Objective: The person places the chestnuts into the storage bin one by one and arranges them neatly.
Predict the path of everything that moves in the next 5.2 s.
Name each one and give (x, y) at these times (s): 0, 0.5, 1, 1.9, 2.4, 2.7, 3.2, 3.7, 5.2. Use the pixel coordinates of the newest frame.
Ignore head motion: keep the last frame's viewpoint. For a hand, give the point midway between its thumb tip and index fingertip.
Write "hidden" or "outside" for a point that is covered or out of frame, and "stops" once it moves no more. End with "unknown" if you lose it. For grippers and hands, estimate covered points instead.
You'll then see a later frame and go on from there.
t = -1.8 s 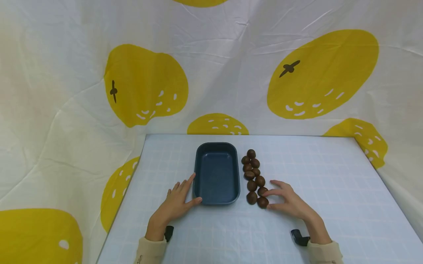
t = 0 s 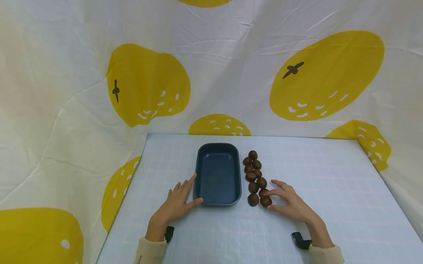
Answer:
brown chestnut: (266, 201) (263, 191) (257, 179) (231, 150) (212, 145) (207, 147) (207, 153) (208, 157) (208, 157)
right hand: (267, 205) (265, 192) (259, 180) (231, 152) (212, 145) (207, 147) (206, 154) (206, 157) (210, 141)

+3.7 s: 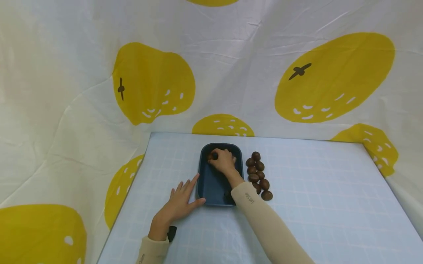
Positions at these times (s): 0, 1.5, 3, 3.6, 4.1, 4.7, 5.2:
right hand: (209, 158) (213, 142) (268, 171) (272, 188) (272, 197) (270, 200) (269, 201)

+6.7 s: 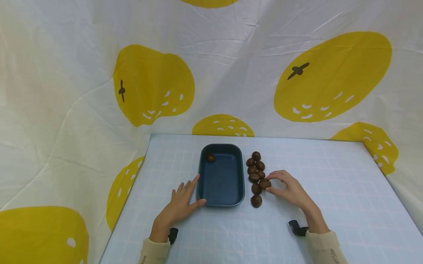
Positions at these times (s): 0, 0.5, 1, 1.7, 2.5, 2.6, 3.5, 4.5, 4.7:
brown chestnut: (265, 184) (258, 175) (245, 166) (222, 149) (209, 155) (209, 157) (210, 166) stops
right hand: (267, 186) (258, 177) (246, 168) (223, 151) (209, 156) (209, 159) (210, 168) stops

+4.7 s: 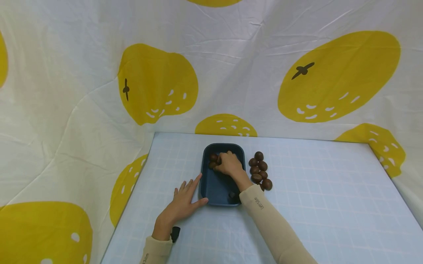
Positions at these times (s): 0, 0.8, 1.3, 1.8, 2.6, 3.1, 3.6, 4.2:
right hand: (216, 167) (221, 158) (237, 163) (258, 168) (272, 181) (270, 184) stops

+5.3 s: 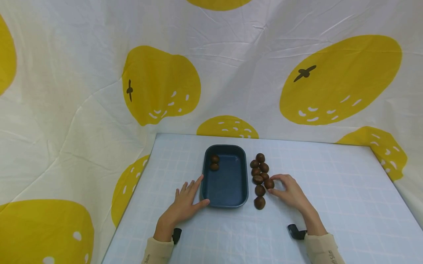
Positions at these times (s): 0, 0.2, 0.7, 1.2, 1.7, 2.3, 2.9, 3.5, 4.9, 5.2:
brown chestnut: (269, 184) (269, 181) (263, 174) (252, 166) (241, 158) (221, 152) (213, 157) (212, 167) (213, 173) (213, 174)
right hand: (271, 185) (271, 184) (264, 176) (253, 169) (240, 159) (221, 154) (212, 159) (211, 169) stops

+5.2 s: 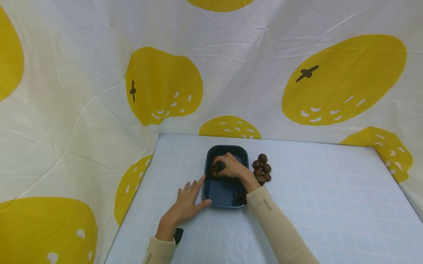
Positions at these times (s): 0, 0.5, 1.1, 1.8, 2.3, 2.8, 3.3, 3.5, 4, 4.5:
right hand: (214, 171) (218, 166) (229, 161) (249, 163) (263, 169) (270, 172) (270, 175) (270, 177) (269, 179) (269, 181)

